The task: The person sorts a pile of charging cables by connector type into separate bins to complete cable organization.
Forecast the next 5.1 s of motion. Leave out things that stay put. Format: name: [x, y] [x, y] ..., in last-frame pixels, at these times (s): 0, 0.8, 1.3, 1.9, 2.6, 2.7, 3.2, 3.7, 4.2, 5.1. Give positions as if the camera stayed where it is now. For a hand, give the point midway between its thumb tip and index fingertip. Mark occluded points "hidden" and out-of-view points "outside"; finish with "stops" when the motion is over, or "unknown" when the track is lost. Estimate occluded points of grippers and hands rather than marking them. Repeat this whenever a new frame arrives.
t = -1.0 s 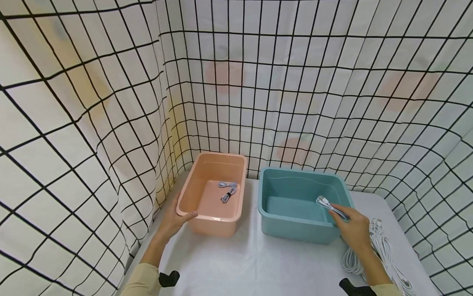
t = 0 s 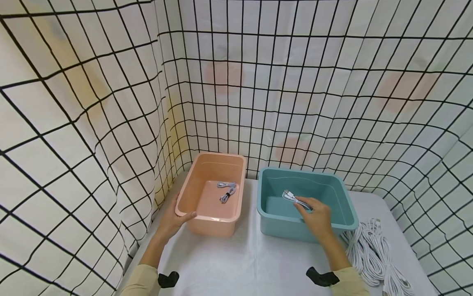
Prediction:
small gray-blue bundled cable: [297, 201] [274, 194] [257, 189] [246, 184] [238, 182] [237, 182] [227, 175] [219, 187] stops
right hand: [297, 201] [275, 195] [258, 189] [247, 184] [240, 182] [238, 182] [230, 175] [230, 167] [231, 170] [251, 171]

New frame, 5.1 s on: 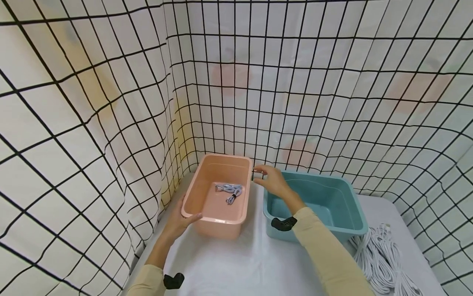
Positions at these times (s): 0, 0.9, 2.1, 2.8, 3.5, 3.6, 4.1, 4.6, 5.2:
left hand: [198, 202] [198, 201] [202, 189] [210, 186] [220, 183] [221, 182] [230, 182] [236, 182] [244, 182]
right hand: [257, 173] [272, 175] [282, 176] [288, 176] [295, 179] [297, 179] [303, 180] [308, 182] [315, 185]

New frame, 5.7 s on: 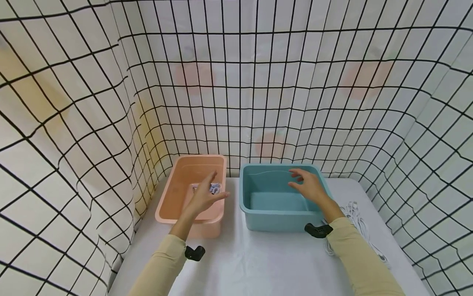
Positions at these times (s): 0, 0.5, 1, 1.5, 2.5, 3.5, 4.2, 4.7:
left hand: [226, 181] [235, 182] [243, 187] [252, 190] [252, 196] stops
right hand: [292, 176] [296, 178] [300, 179] [305, 180] [320, 181] [354, 203] [367, 233] [366, 238]

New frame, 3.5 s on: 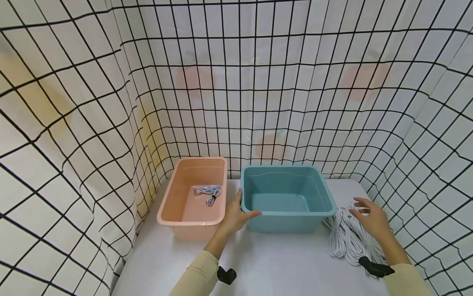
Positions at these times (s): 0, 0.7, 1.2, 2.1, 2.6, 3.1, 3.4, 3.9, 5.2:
white figure-eight cable bundle: hidden [363, 243] [362, 242] [361, 237] [364, 234] [367, 226] [370, 218] [367, 201] [331, 178]
right hand: [355, 203] [368, 233] [367, 238] [364, 236] [366, 229] [367, 220] [369, 213] [367, 199] [332, 178]

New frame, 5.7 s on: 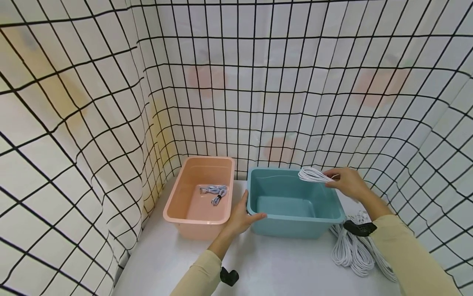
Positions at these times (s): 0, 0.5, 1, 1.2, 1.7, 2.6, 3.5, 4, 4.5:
white figure-eight cable bundle: [325, 178] [303, 172] [293, 177] [285, 206] stops
right hand: [326, 178] [305, 173] [296, 167] [295, 165] [296, 166] [311, 171] [324, 174] [333, 179] [347, 188]

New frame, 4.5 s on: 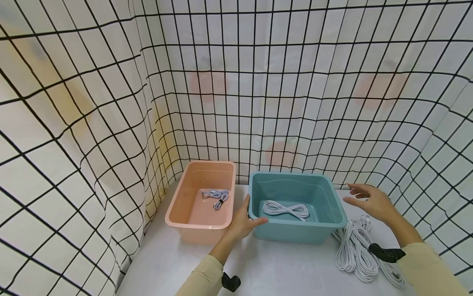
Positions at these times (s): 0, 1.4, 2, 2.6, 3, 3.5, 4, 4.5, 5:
white looped cable bundle: [379, 257] hidden [376, 252] [378, 246] [384, 239] [384, 233] [378, 216] [370, 205] [349, 192]

